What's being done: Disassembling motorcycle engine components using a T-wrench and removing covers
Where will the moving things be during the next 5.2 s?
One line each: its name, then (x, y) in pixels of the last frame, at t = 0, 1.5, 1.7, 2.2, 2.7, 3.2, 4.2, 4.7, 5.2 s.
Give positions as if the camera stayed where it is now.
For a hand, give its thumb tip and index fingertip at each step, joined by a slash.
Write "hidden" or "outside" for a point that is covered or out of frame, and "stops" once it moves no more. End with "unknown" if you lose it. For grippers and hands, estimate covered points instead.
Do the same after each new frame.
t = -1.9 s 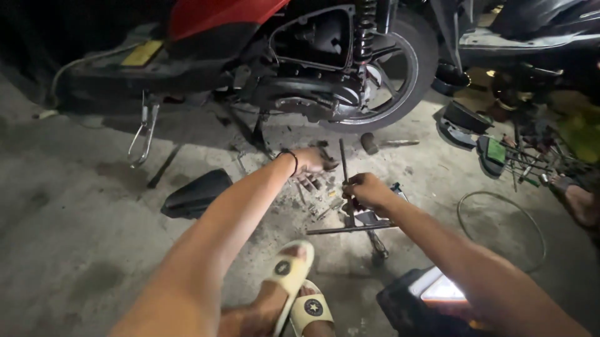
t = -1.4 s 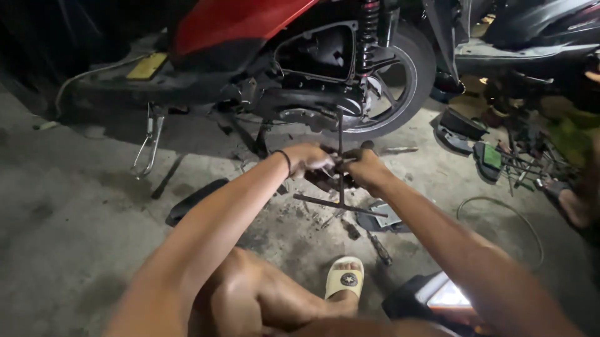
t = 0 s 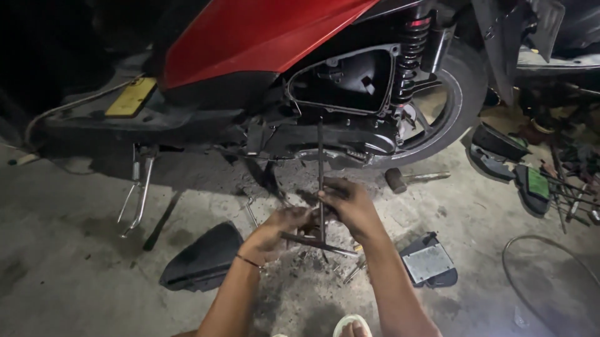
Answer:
left hand: (309, 215)/(317, 213) (316, 190)/(320, 182) stops
right hand: (317, 192)/(323, 182) (312, 213)/(321, 218) (314, 217)/(320, 221) (312, 208)/(314, 215) (314, 212)/(317, 215) (311, 210)/(315, 214) (311, 214)/(315, 214) (314, 208)/(315, 211) (313, 216)/(315, 215)

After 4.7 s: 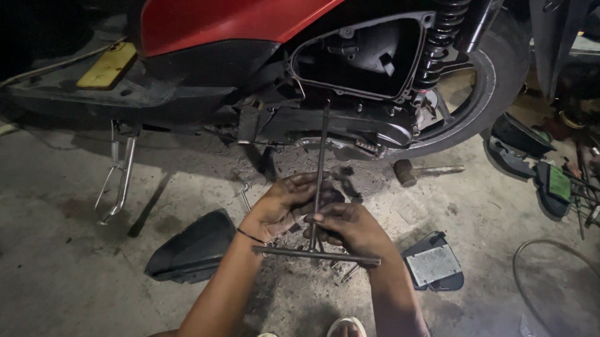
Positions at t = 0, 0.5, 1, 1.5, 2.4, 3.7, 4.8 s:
left hand: (315, 187)/(322, 175) (316, 189)/(321, 176) (311, 191)/(321, 176) (319, 186)/(325, 171) (317, 189)/(322, 174) (318, 194)/(334, 175) (322, 197)/(336, 175)
right hand: (315, 214)/(316, 216) (313, 223)/(316, 220) (312, 213)/(317, 218) (326, 217)/(330, 219) (307, 254)/(319, 230) (331, 254)/(361, 257) (321, 260)/(331, 264)

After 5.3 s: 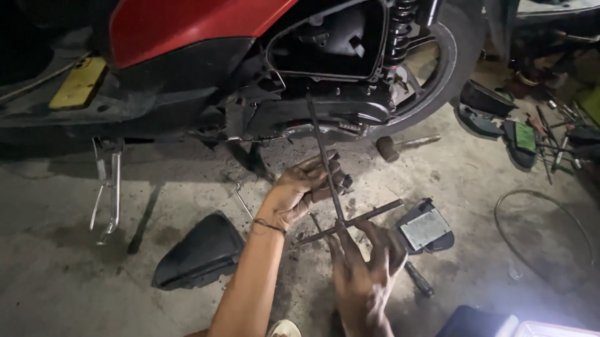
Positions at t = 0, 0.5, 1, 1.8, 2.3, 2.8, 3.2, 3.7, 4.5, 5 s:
dark metal T-handle wrench: (328, 171) (327, 170) (318, 173) stops
right hand: (330, 238)/(338, 226) (335, 233)/(341, 223) (320, 247)/(331, 251) (323, 235)/(315, 243) (324, 231)/(326, 245) (312, 240)/(320, 253) (322, 226)/(324, 252) (315, 236)/(316, 248) (330, 221)/(308, 241) (313, 236)/(331, 223)

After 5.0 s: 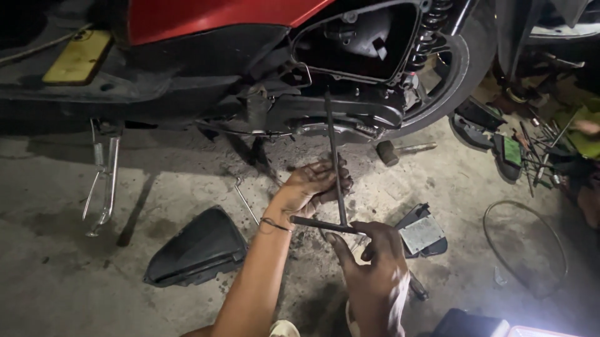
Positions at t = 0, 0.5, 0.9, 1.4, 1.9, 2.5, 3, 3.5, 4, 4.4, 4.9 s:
right hand: (335, 238)/(355, 226) (334, 230)/(338, 231) (347, 222)/(337, 234) (329, 241)/(336, 243) (334, 232)/(349, 221) (338, 225)/(348, 211) (330, 240)/(326, 244) (325, 237)/(328, 217) (328, 230)/(328, 226) (329, 234)/(335, 225) (332, 229)/(327, 228)

